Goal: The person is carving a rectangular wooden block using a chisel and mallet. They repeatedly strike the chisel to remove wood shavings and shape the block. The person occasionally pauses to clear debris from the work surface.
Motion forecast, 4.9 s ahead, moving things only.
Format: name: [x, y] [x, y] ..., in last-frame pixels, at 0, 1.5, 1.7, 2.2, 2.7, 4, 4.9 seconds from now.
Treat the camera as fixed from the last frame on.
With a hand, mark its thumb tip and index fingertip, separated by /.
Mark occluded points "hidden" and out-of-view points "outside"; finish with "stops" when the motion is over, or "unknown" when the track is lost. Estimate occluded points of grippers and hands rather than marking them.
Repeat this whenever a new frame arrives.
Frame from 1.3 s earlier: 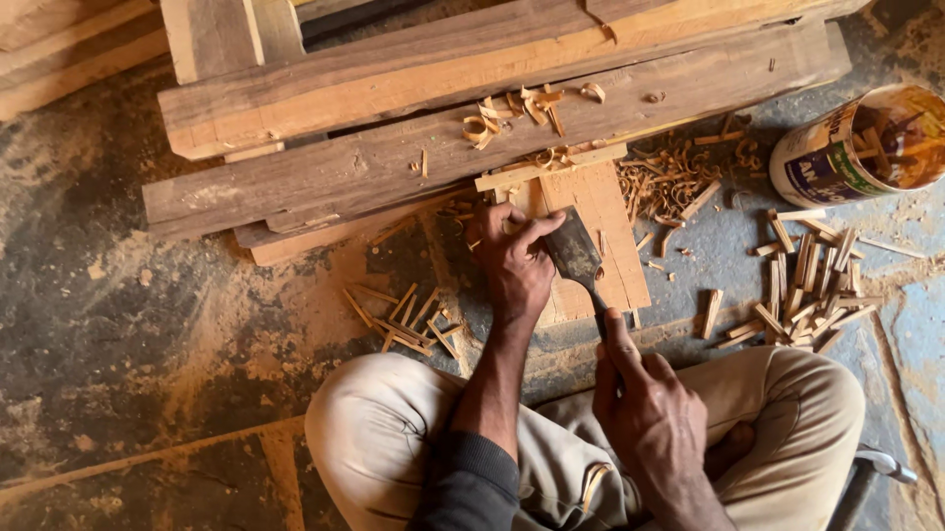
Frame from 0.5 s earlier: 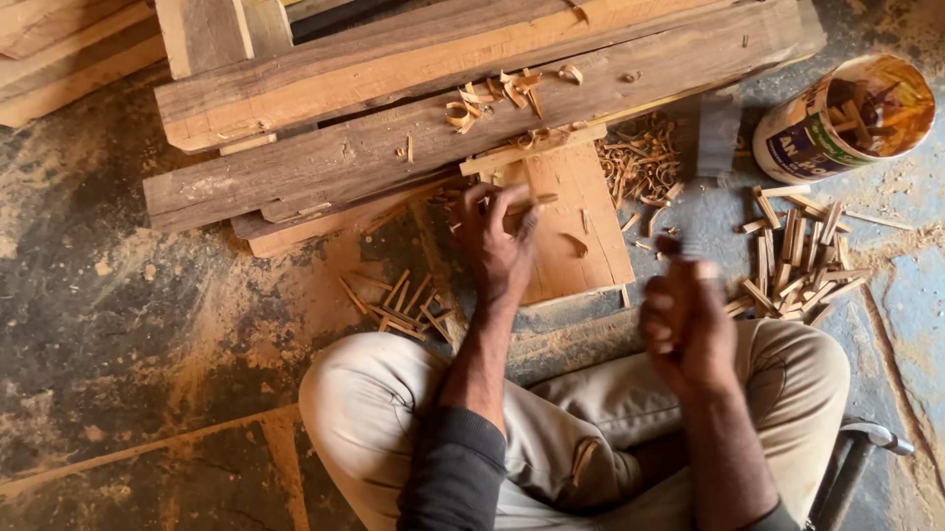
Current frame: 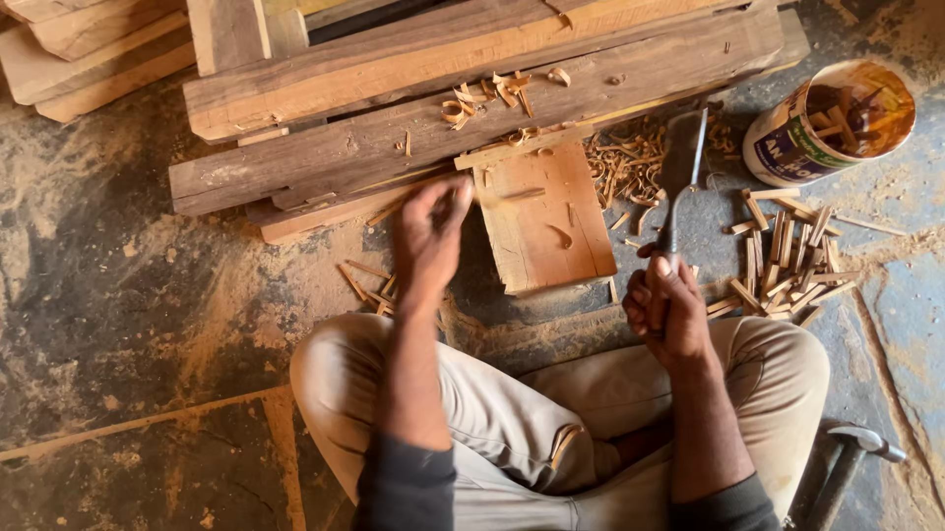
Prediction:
wide chisel with wooden handle: [670, 224] [716, 234] [817, 257] [907, 280] [888, 274] [830, 242] [818, 237]
small rectangular wooden stick: [691, 290] [691, 290] [691, 290] [691, 290] [686, 280] [526, 182] [517, 161]
left hand: [463, 198]/[462, 191] [663, 255]/[652, 202] [620, 258]/[668, 219] [637, 306]/[687, 293] [682, 296]/[689, 264] [533, 219]/[531, 190] [483, 156]/[486, 149]
right hand: [661, 262]/[641, 256] [704, 293]/[679, 266] [776, 318]/[753, 282] [863, 326]/[835, 285] [863, 323]/[818, 283] [804, 288]/[773, 264] [797, 284]/[769, 257]

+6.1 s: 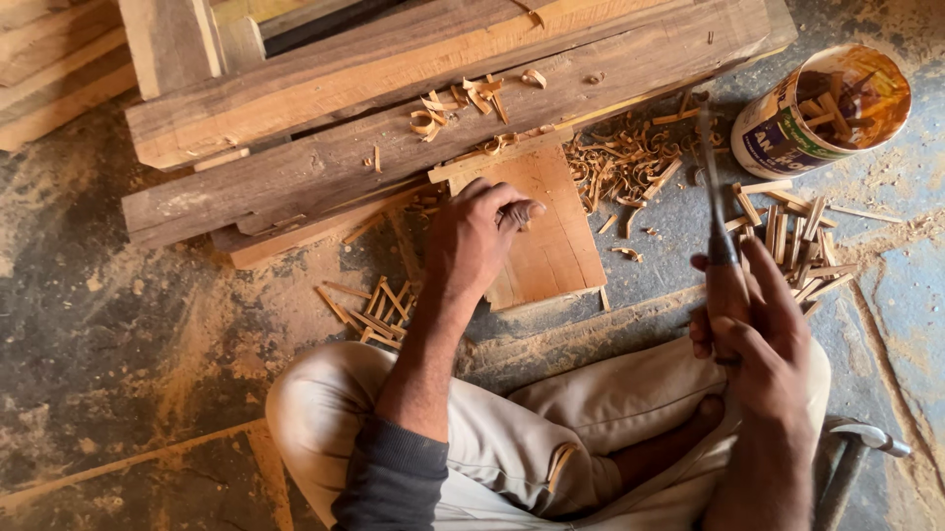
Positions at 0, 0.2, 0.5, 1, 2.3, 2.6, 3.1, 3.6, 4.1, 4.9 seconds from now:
wide chisel with wooden handle: [719, 229] [708, 250] [748, 281] [657, 154] [671, 201] [647, 210] [657, 223] [665, 236] [731, 243] [709, 299]
small rectangular wooden stick: [521, 215] [525, 211] [529, 202] [540, 210] hidden hidden hidden hidden [538, 221] [506, 188]
left hand: [540, 208]/[523, 207] [541, 207]/[512, 217] [549, 191]/[523, 201] [555, 205]/[541, 192] [566, 238]/[570, 235] [568, 237]/[574, 234] [574, 255]/[570, 245] [568, 253]/[565, 243] [523, 201]/[525, 198] [504, 222]/[497, 206]
right hand: [733, 333]/[754, 252] [803, 340]/[772, 313] [765, 274]/[799, 235] [767, 68]/[748, 45] [749, 177]/[751, 120] [690, 169]/[702, 131] [686, 233]/[733, 163] [632, 210]/[659, 172] [852, 209]/[842, 190] [848, 264]/[771, 262]

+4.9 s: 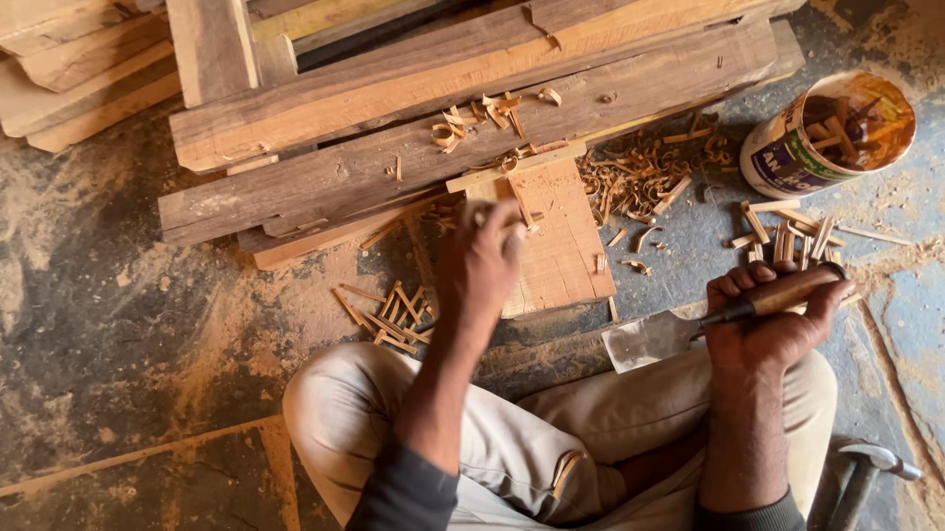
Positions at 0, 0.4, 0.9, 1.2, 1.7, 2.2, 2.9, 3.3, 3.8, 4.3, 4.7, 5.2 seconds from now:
wide chisel with wooden handle: [716, 317] [739, 321] [735, 306] [724, 250] [673, 320] [609, 299] [599, 307] [596, 306] [597, 303] [583, 315] [578, 298] [557, 259]
left hand: [516, 236]/[510, 220] [637, 248]/[622, 230] [535, 233]/[520, 204] [524, 236]/[516, 207] [530, 230]/[523, 209] [538, 225]/[526, 216] [531, 246]/[525, 209] [532, 244]/[526, 211] [528, 251]/[527, 215] [535, 244]/[519, 223] [527, 257]/[509, 220] [534, 245]/[510, 223]
right hand: [855, 287]/[778, 283] [890, 300]/[811, 284] [892, 309]/[823, 282] [854, 306]/[819, 270] [630, 472]/[624, 435] [631, 401]/[635, 371] [622, 380]/[633, 327] [609, 369]/[622, 326] [616, 363]/[618, 317] [596, 368]/[605, 328] [587, 353]/[596, 317] [560, 306]/[572, 271]

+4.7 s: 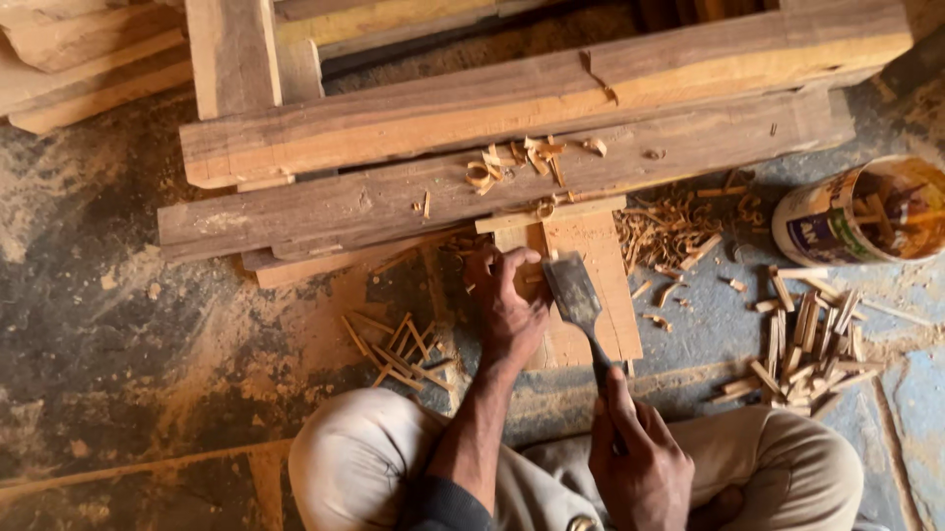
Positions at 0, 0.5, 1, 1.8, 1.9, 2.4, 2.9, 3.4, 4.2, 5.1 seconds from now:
wide chisel with wooden handle: [596, 348] [580, 308] [628, 351] [576, 296] [584, 300] [661, 314] [664, 318] [654, 325] [609, 360] [572, 309]
left hand: [541, 291]/[528, 254] [551, 282]/[531, 258] [568, 273]/[535, 245] [554, 265]/[531, 246] [556, 262]/[530, 242] [550, 258]/[532, 256] [551, 261]/[531, 267] [554, 260]/[541, 232] [543, 284]/[549, 240] [554, 276]/[543, 268]
right hand: [601, 406]/[614, 371] [579, 357]/[594, 322] [635, 413]/[654, 377] [570, 341]/[588, 307] [587, 339]/[602, 306] [683, 362]/[676, 325] [685, 364]/[677, 328] [657, 380]/[678, 343] [621, 418]/[626, 374] [573, 353]/[585, 312]

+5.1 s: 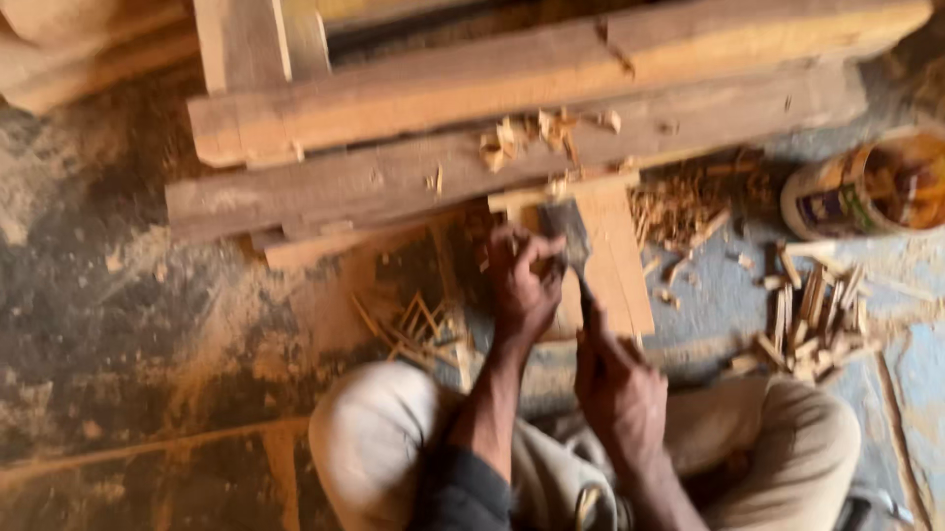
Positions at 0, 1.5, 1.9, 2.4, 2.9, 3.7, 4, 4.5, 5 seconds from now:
wide chisel with wooden handle: [583, 288] [611, 344] [607, 350] [616, 351] [617, 343] [603, 350] [604, 318] [636, 355] [616, 347]
left hand: [564, 256]/[554, 249] [571, 257]/[562, 234] [569, 256]/[523, 237] [565, 254]/[520, 233] [563, 258]/[530, 230] [554, 275]/[553, 290] [556, 276]/[552, 276] [569, 265]/[551, 249] [564, 262]/[566, 269]
right hand: [585, 332]/[597, 291] [614, 399]/[628, 361] [608, 400]/[620, 365] [618, 404]/[637, 369] [619, 391]/[637, 358] [599, 404]/[616, 366] [599, 374]/[611, 333] [638, 419]/[657, 380] [615, 404]/[633, 364]

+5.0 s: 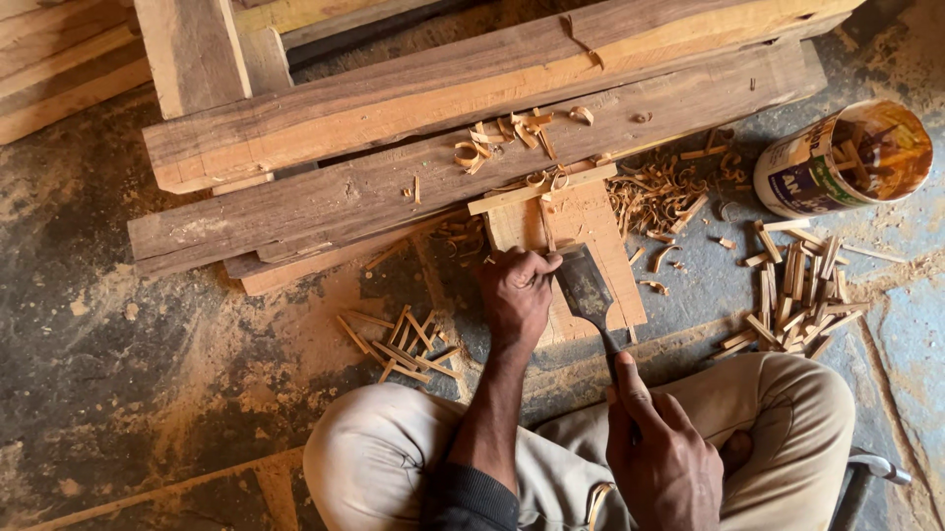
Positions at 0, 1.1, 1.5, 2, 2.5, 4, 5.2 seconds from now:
wide chisel with wooden handle: [607, 339] [577, 293] [612, 322] [591, 335] [576, 286] [658, 284] [610, 334]
small rectangular wooden stick: [546, 226] [535, 234] [542, 228] [542, 226] [536, 231] [533, 211] [536, 211]
left hand: [547, 259]/[550, 266] [539, 272]/[545, 272] [552, 262]/[531, 241] [548, 260]/[546, 269] [548, 260]/[553, 252] [541, 239]/[529, 247] [542, 258]/[538, 222]
right hand: [612, 397]/[625, 355] [575, 349]/[585, 307] [614, 378]/[628, 335] [589, 394]/[604, 345] [574, 340]/[582, 297] [671, 326]/[668, 294] [624, 384]/[631, 342]

